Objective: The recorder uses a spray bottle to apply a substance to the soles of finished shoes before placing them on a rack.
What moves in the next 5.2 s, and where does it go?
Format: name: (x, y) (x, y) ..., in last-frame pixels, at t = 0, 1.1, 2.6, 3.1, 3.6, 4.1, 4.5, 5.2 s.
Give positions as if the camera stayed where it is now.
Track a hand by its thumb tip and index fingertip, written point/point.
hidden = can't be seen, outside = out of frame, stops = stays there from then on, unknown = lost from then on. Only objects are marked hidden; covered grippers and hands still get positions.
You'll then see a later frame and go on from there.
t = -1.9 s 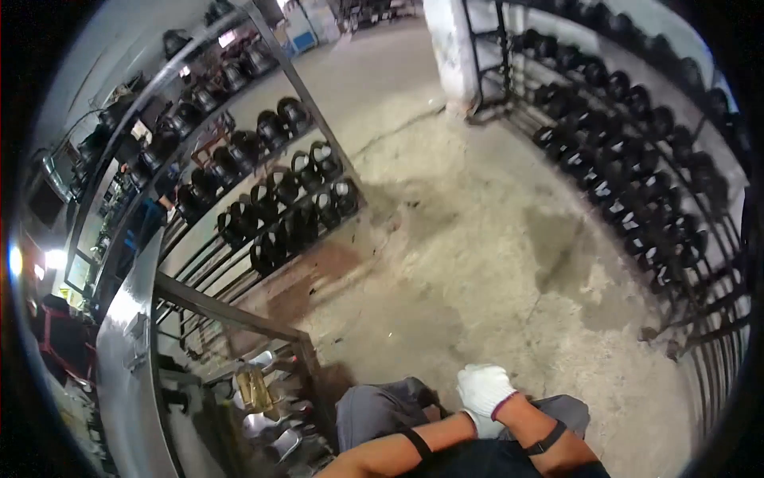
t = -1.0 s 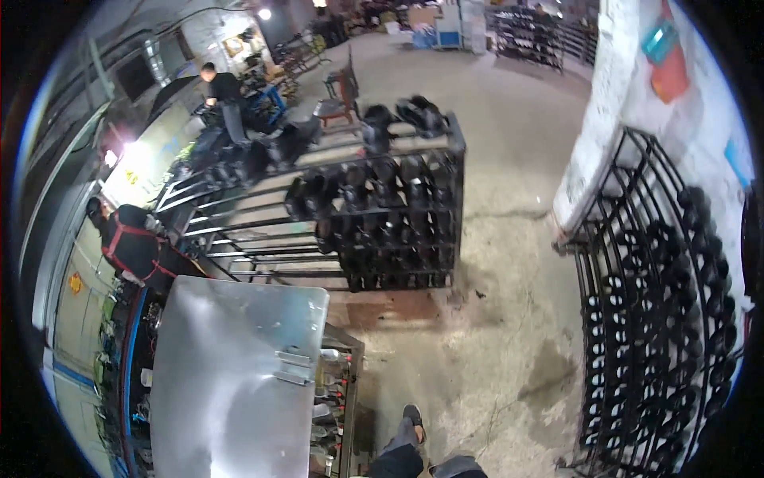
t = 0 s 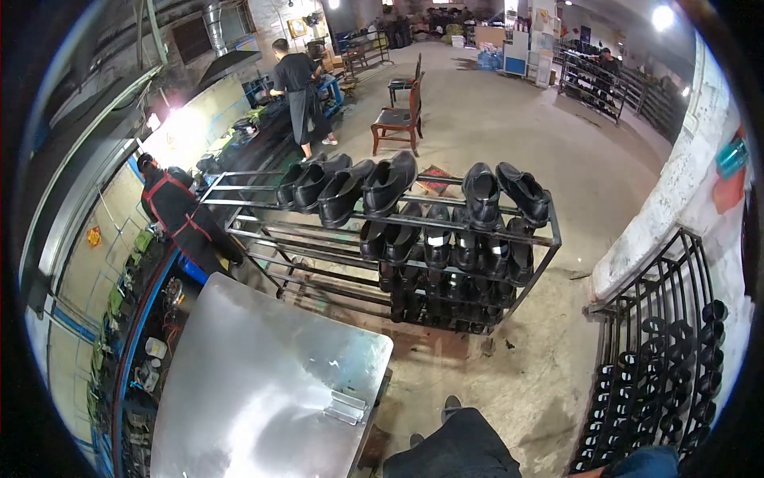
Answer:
black leather shoe: hidden hidden (209, 296) (248, 326) (327, 401) (346, 402) (286, 360) (286, 360)
silver metal shoe last: hidden hidden hidden hidden hidden (237, 374) (308, 400) (198, 470)
left hand: outside outside (290, 427)/(270, 426) (278, 394)/(265, 392) (320, 386)/(317, 388) (321, 402)/(311, 395) (305, 394)/(314, 386) outside
right hand: outside (551, 390)/(545, 388) (267, 317)/(274, 320) (252, 330)/(263, 332) (322, 407)/(322, 370) (412, 420)/(394, 410) (356, 382)/(354, 366) (227, 336)/(238, 339)

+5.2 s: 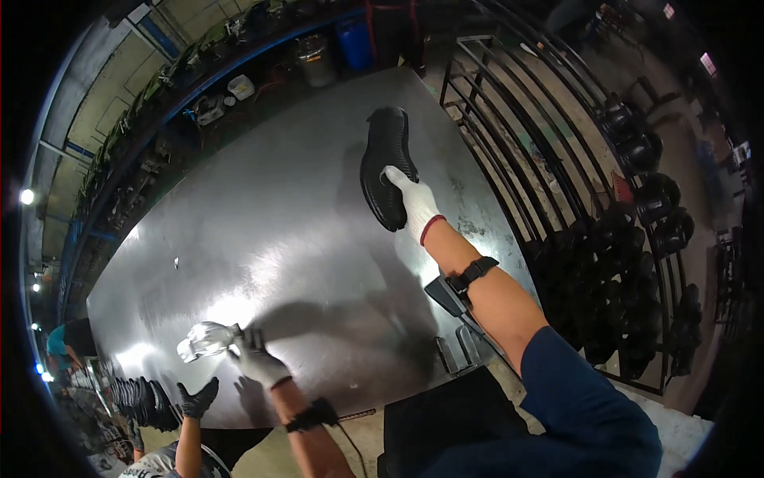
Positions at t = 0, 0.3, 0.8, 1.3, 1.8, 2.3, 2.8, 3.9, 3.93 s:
black leather shoe: (477, 291) (477, 291) (477, 291) (477, 291) (477, 291) (446, 242) (469, 244) (677, 290) (677, 290)
black leather shoe: (388, 165) (417, 245) (409, 326) (521, 407) (433, 295) (418, 273) (427, 264) (672, 261) (672, 261)
silver metal shoe last: (209, 341) (160, 337) hidden hidden hidden hidden hidden hidden hidden
silver metal shoe last: hidden hidden hidden (482, 371) (452, 370) (439, 339) hidden hidden hidden
left hand: (234, 338)/(231, 331) (373, 245)/(354, 232) (396, 289)/(393, 290) (459, 369)/(457, 355) (410, 320)/(413, 314) (415, 332)/(422, 319) (294, 348)/(305, 341) (352, 291)/(366, 296) (355, 292)/(369, 297)
right hand: (391, 169)/(391, 177) (435, 267)/(427, 259) (415, 339)/(424, 305) (515, 432)/(526, 422) (478, 348)/(487, 315) (446, 275)/(453, 265) (457, 291)/(466, 288) (703, 317)/(698, 324) (696, 324)/(693, 331)

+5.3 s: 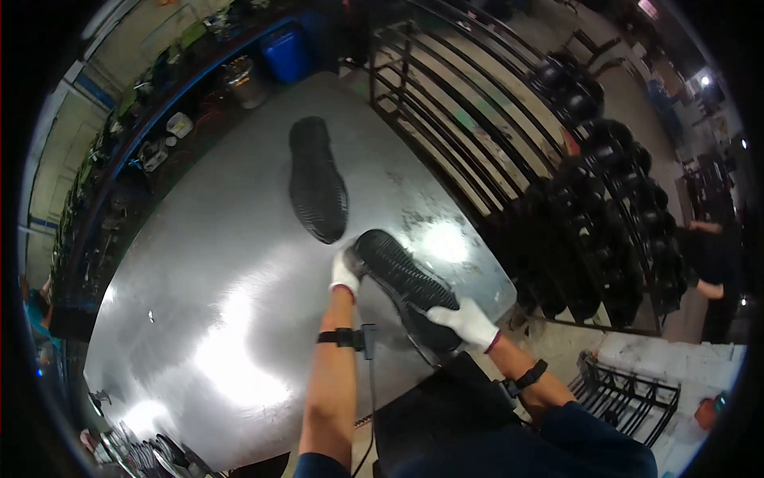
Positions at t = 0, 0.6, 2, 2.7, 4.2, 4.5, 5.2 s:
black leather shoe: (406, 287) (485, 370) (463, 272) (463, 272) (471, 253) hidden hidden
black leather shoe: (318, 179) (318, 179) (345, 170) (414, 338) (449, 292) (525, 288) hidden
silver metal shoe last: hidden (503, 342) (189, 368) (162, 433) hidden hidden hidden
silver metal shoe last: hidden hidden hidden hidden (245, 363) (160, 377) (160, 377)
left hand: (352, 248)/(359, 242) (424, 337)/(416, 324) (254, 345)/(252, 336) (365, 292)/(363, 292) (239, 365)/(249, 337) (392, 318)/(363, 304) (399, 329)/(385, 308)
right hand: (428, 314)/(427, 304) (466, 392)/(474, 373) (346, 185)/(348, 193) (387, 341)/(387, 304) (482, 300)/(489, 296) (526, 283)/(519, 283) (465, 225)/(468, 230)

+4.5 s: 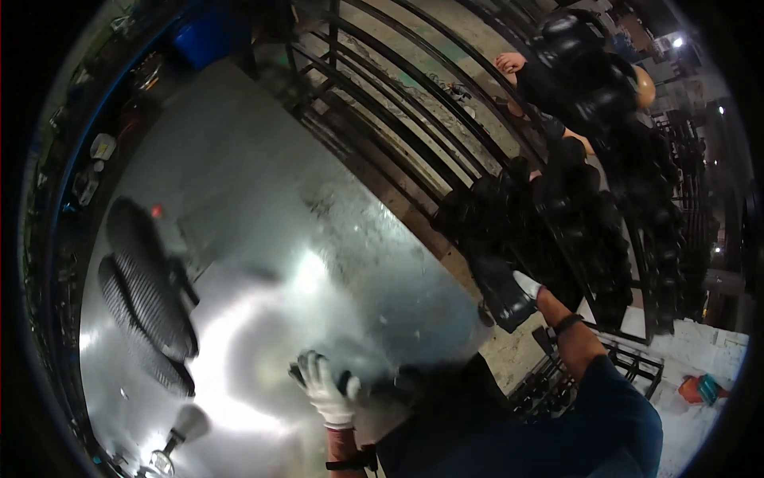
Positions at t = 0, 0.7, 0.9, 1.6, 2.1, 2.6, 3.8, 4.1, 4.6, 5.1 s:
black leather shoe: (150, 275) (150, 275) (150, 275) (339, 378) (346, 389) (387, 384) (442, 356) (404, 338) stops
black leather shoe: (138, 335) (138, 335) (138, 335) (138, 335) (138, 335) (138, 335) (138, 335) (138, 335) (138, 335) (171, 353)
silver metal shoe last: hidden hidden hidden hidden hidden hidden (419, 389) (414, 406) (202, 433) (164, 474)
left hand: (347, 375)/(311, 362) (358, 384)/(336, 367) (297, 362)/(271, 339) (286, 352)/(287, 335) (330, 336)/(325, 329) (328, 343)/(315, 329) (323, 346)/(327, 324) (364, 387)/(352, 365) (203, 458)/(198, 437) (199, 333)/(193, 312)
right hand: (502, 282)/(494, 282) (421, 203)/(426, 207) (433, 211)/(424, 212) (375, 386)/(361, 351) (371, 435)/(363, 394) (350, 428)/(332, 402) (481, 379)/(505, 370) (450, 407)/(447, 383) (373, 368)/(368, 347) (388, 338)/(385, 313)

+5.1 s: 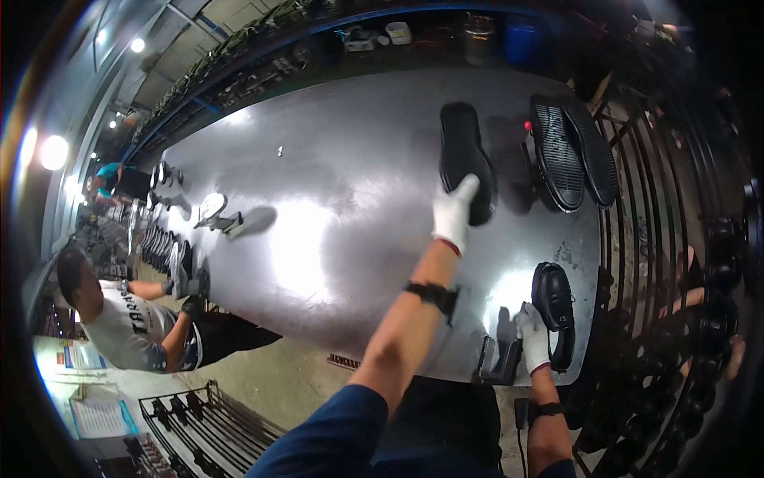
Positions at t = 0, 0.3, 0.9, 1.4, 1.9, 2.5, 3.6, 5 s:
black leather shoe: (554, 313) (554, 313) (554, 313) (554, 313) (562, 290) (559, 272) hidden hidden
black leather shoe: (466, 161) (513, 314) (512, 356) (594, 386) (530, 289) (524, 282) hidden hidden
black leather shoe: (593, 149) (593, 149) (593, 149) (593, 149) (593, 149) (593, 149) hidden (474, 326)
silver metal shoe last: hidden hidden hidden (501, 379) (501, 382) (259, 238) hidden hidden
left hand: (476, 179)/(461, 170) (463, 264)/(463, 258) (496, 296)/(491, 279) (502, 285)/(500, 271) (504, 376)/(504, 352) (304, 254)/(319, 238) (506, 282)/(510, 271) (489, 271)/(497, 279)
right hand: (520, 316)/(525, 305) (518, 335)/(525, 300) (490, 364)/(521, 340) (592, 410)/(632, 407) (541, 308)/(555, 312) (543, 309)/(547, 309) (574, 237)/(571, 237) (482, 324)/(514, 291)

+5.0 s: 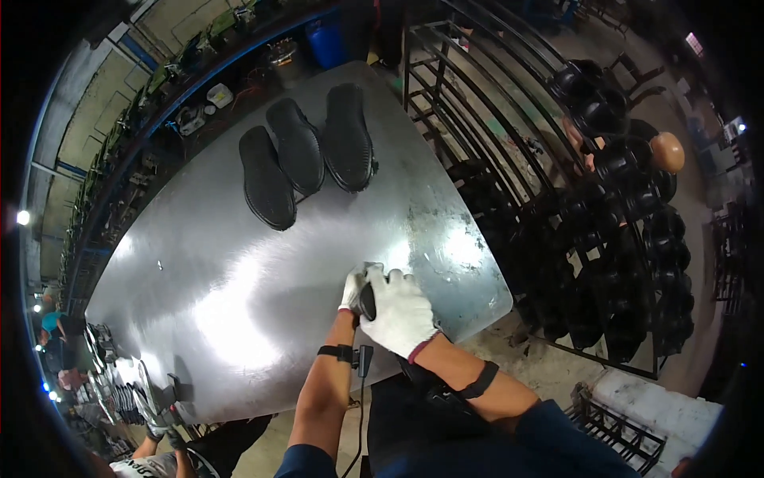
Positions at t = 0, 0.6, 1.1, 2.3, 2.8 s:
black leather shoe: (388, 317) (384, 316) (493, 399) (455, 274) (455, 274)
black leather shoe: hidden hidden hidden (352, 137) (416, 321)
silver metal shoe last: hidden hidden (406, 337) (141, 327) (141, 327)
left hand: (368, 264)/(381, 266) (365, 306)/(370, 294) (427, 356)/(424, 346) (255, 313)/(247, 302) (386, 271)/(387, 265)
right hand: (368, 315)/(377, 272) (375, 314)/(384, 287) (488, 425)/(495, 412) (359, 141)/(352, 155) (430, 351)/(440, 321)

